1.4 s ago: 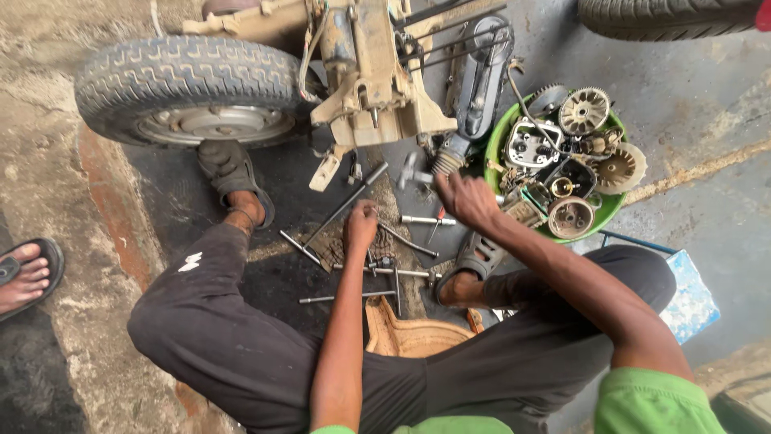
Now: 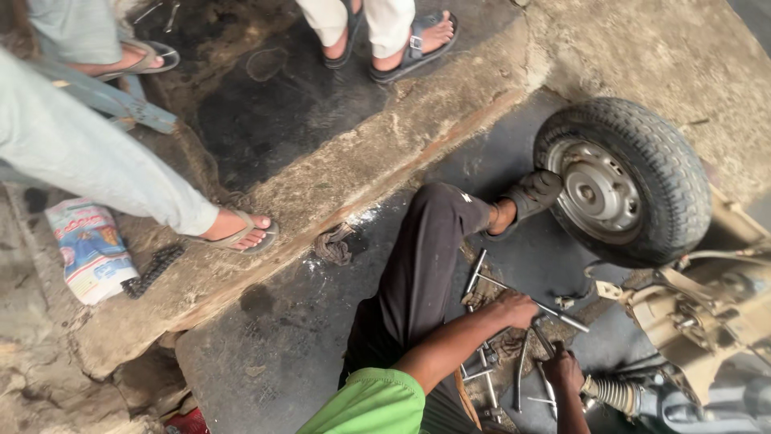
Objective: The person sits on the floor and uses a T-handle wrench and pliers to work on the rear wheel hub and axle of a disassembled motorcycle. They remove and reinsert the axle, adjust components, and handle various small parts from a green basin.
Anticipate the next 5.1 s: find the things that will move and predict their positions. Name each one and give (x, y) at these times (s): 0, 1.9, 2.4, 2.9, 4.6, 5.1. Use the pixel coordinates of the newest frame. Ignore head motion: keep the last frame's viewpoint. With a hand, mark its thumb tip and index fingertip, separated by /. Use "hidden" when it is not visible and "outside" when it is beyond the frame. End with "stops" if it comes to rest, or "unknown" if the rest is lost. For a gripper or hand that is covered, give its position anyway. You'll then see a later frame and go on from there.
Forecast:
pliers with one red grip: hidden hidden hidden hidden (288, 168) (310, 151)
small steel hammer: (545, 341) (532, 357) stops
left hand: (522, 317)/(525, 314) outside outside unknown

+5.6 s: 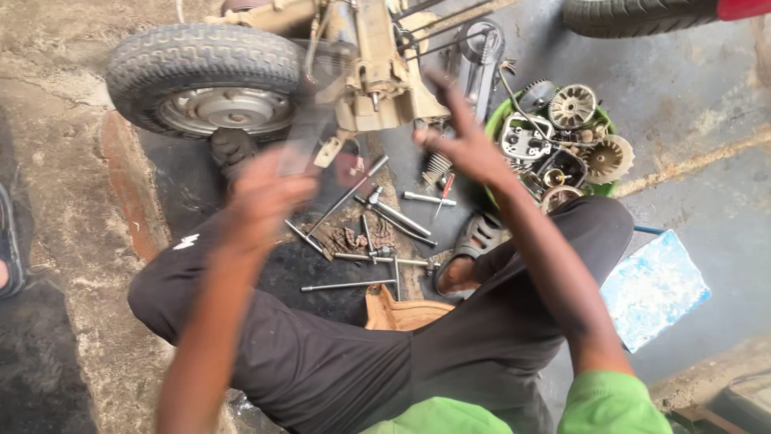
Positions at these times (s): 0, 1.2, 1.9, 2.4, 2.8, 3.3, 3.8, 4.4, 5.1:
pliers with one red grip: (316, 127) (438, 163) (431, 167) (451, 173) (436, 180) (429, 178) (429, 172) (426, 174) (455, 164)
left hand: (299, 187)/(302, 173) (413, 200)/(409, 199) (416, 194)/(417, 195) (417, 191)/(417, 191) (415, 184)/(410, 190) (425, 179)/(423, 187) (427, 176)/(427, 186) (427, 176)/(428, 185) (434, 188)/(430, 190)
right hand: (420, 139)/(430, 89) (441, 205)/(445, 179) (425, 202)/(441, 200) (448, 199)/(444, 189) (444, 204)/(430, 192) (441, 206)/(430, 198) (439, 193)/(429, 191) (440, 209)/(425, 205) (478, 197)/(477, 177)

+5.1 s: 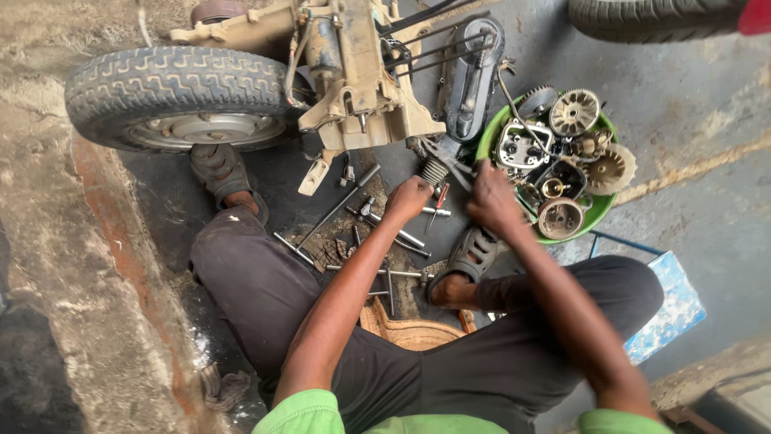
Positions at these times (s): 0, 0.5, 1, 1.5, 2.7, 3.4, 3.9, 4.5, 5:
pliers with one red grip: (453, 164) (444, 138) (435, 132) (441, 139) (446, 156) (422, 180) (409, 175) (399, 169) (400, 169)
left hand: (430, 188)/(426, 189) (427, 196)/(423, 194) (425, 191)/(423, 189) (425, 185)/(420, 188) (424, 199)/(413, 199) (406, 196)/(399, 198) (387, 185)/(377, 182) (373, 181)/(366, 183) (373, 183)/(365, 181)
right hand: (476, 200)/(477, 177) (472, 143)/(468, 119) (471, 133)/(462, 113) (481, 136)/(480, 118) (477, 188)/(469, 171) (427, 218)/(411, 194) (408, 217)/(395, 188) (385, 212)/(384, 181) (376, 203)/(383, 181)

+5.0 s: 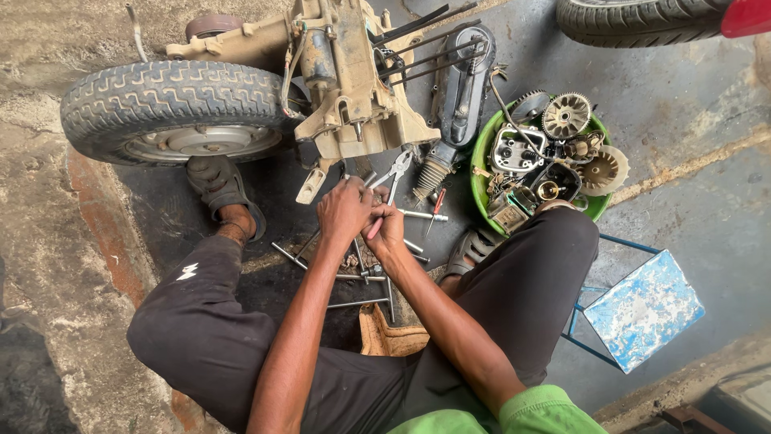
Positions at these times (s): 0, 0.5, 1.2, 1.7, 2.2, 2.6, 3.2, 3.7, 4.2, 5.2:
pliers with one red grip: (395, 176) (395, 176) (424, 179) (442, 151) (445, 149) (442, 149) (445, 146) (447, 174) (430, 181) (415, 178)
left hand: (369, 191)/(360, 189) (375, 197)/(363, 190) (386, 190)/(375, 179) (392, 184)/(379, 176) (388, 180)/(376, 174) (389, 177)/(378, 173) (387, 177)/(376, 169) (389, 174)/(374, 171) (388, 167)/(376, 166) (391, 185)/(384, 184)
right hand: (372, 210)/(378, 189) (372, 206)/(378, 193) (431, 227)/(418, 202) (469, 171)/(465, 155) (479, 154)/(482, 141) (478, 157)/(480, 140) (483, 148)/(485, 133) (454, 205)/(455, 190) (420, 207)/(427, 199) (428, 218)/(412, 199)

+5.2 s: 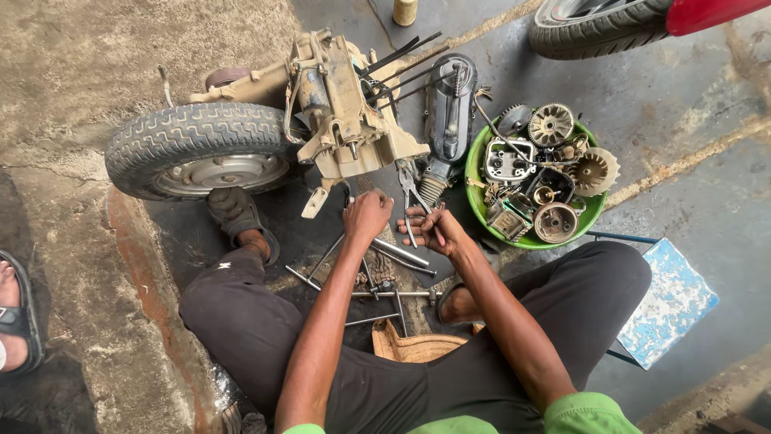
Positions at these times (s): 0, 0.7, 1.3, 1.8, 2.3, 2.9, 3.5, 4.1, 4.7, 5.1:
pliers with one red grip: (411, 193) (421, 194) (432, 181) (433, 178) (433, 181) (427, 190) (435, 162) (433, 162) (441, 152) (456, 177)
left hand: (389, 200)/(383, 201) (390, 197)/(385, 197) (388, 193)/(383, 192) (383, 193)/(378, 192) (382, 194)/(378, 194) (383, 191)/(378, 191) (383, 186)/(378, 185) stops
right hand: (427, 227)/(411, 212) (431, 230)/(426, 218) (444, 218)/(451, 206) (443, 214)/(451, 203) (439, 217)/(449, 205) (443, 225)/(451, 204) (465, 171)/(462, 150) (467, 171)/(458, 154) (469, 138)/(477, 129) (481, 192)/(482, 177)

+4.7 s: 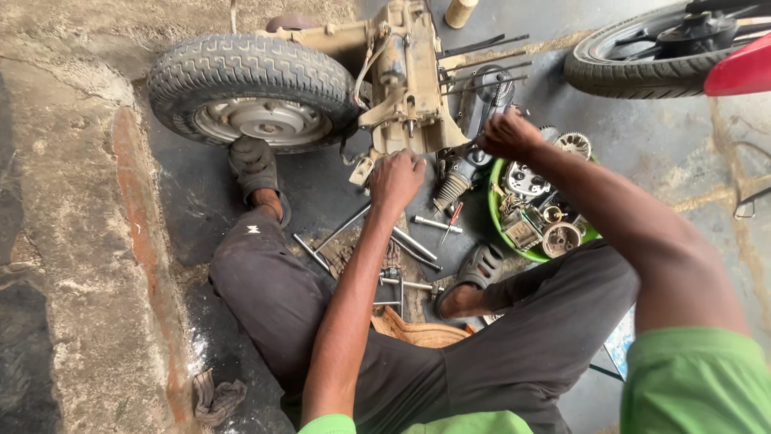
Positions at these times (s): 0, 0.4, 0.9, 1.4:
pliers with one red grip: (467, 147) (477, 173) (463, 151) (462, 147)
right hand: (497, 139)/(507, 132) (499, 192)/(500, 179) (505, 146)/(484, 131) (512, 131)/(474, 134)

